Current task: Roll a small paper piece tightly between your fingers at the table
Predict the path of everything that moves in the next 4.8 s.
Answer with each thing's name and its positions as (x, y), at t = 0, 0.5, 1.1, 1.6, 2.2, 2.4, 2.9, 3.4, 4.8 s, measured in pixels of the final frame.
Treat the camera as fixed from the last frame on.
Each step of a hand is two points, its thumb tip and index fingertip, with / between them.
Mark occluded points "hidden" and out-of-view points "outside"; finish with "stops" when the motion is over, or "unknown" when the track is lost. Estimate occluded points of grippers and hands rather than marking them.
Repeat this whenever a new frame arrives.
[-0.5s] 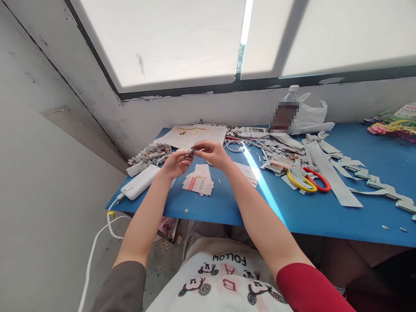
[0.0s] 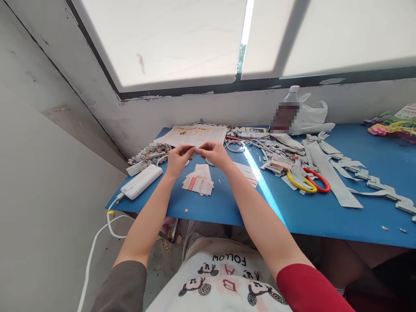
small rolled newspaper piece: (196, 150) (196, 146) (197, 154) (198, 158) (198, 158) (198, 159) (198, 158) (194, 154) (196, 152)
left hand: (197, 149)/(195, 149) (198, 149)/(194, 147) (198, 152)/(196, 154) (202, 157)/(196, 159) (201, 156)/(198, 154) (201, 158)/(199, 156) (200, 158)/(199, 156) (198, 150)/(197, 149) (201, 153)/(196, 152)
right hand: (193, 150)/(198, 154) (195, 145)/(200, 149) (195, 150)/(197, 152) (195, 160)/(199, 160) (197, 159)/(198, 160) (197, 162)/(199, 161) (199, 161)/(198, 161) (195, 155)/(196, 155) (196, 152)/(201, 155)

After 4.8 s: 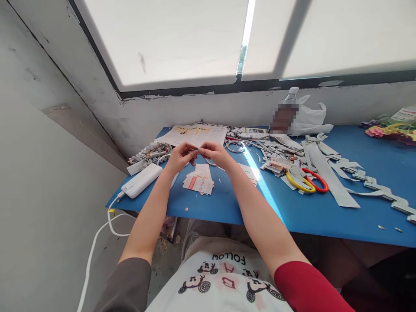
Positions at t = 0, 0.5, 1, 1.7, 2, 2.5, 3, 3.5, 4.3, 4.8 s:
small rolled newspaper piece: (196, 152) (192, 150) (192, 150) (192, 152) (193, 152) (196, 152) (195, 150) (196, 152) (196, 152) (187, 149)
left hand: (201, 153)/(197, 152) (195, 146)/(193, 148) (195, 146)/(192, 147) (195, 147)/(192, 149) (195, 147)/(193, 149) (198, 149)/(195, 151) (196, 148)/(194, 149) (198, 151)/(196, 151) (197, 150)/(195, 152) (194, 147)/(190, 149)
right hand: (197, 151)/(201, 155) (194, 150)/(196, 156) (192, 150)/(195, 153) (193, 151)/(195, 155) (192, 152)/(195, 155) (193, 154)/(197, 156) (192, 152)/(195, 154) (193, 153)/(195, 155) (191, 154)/(195, 156) (221, 148)/(227, 146)

